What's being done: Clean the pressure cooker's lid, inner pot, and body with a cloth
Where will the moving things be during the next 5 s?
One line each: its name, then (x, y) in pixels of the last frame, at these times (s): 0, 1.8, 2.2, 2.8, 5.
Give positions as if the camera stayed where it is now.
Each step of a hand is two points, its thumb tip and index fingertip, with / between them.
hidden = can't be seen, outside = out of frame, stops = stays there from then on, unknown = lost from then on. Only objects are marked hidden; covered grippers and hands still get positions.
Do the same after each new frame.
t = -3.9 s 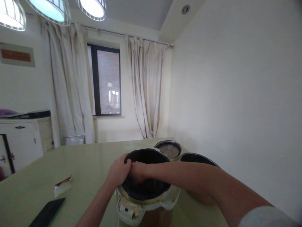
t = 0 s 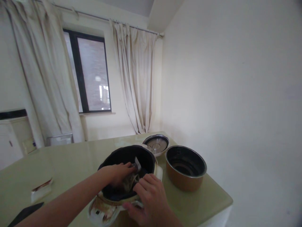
gray-purple cloth: (126, 180) (128, 177) (128, 177) (128, 177) (128, 171)
left hand: (120, 192)/(138, 170) (124, 178)/(137, 172) unknown

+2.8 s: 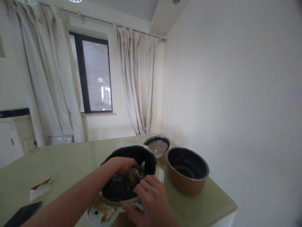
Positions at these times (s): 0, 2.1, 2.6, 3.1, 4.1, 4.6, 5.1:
gray-purple cloth: (128, 178) (128, 172) (128, 172) (124, 179) (126, 185) (119, 182) (131, 172)
left hand: (127, 185)/(137, 173) (127, 180)/(135, 168) (125, 176)/(135, 168) (123, 186)/(134, 175) (141, 182)/(142, 178) (115, 184)/(121, 178) (135, 166)/(137, 166)

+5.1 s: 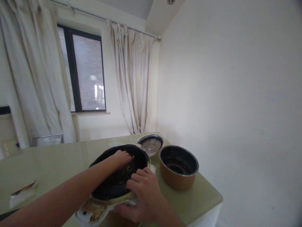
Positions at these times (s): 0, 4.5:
left hand: (127, 165)/(130, 165) (101, 144)/(109, 153)

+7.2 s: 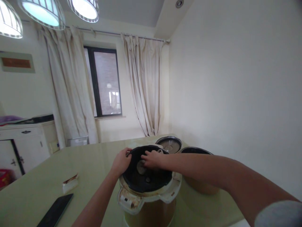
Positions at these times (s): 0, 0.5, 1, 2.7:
gray-purple cloth: (145, 166) (147, 179) (187, 148) (207, 216)
copper-colored inner pot: (200, 169) (200, 169) (200, 169) (173, 152)
left hand: (130, 154)/(133, 151) (131, 148)/(133, 153) (131, 156)/(131, 152) (143, 189)/(120, 164)
right hand: (149, 171)/(149, 169) (131, 182)/(131, 181) (185, 146)/(188, 129) (179, 138)/(176, 136)

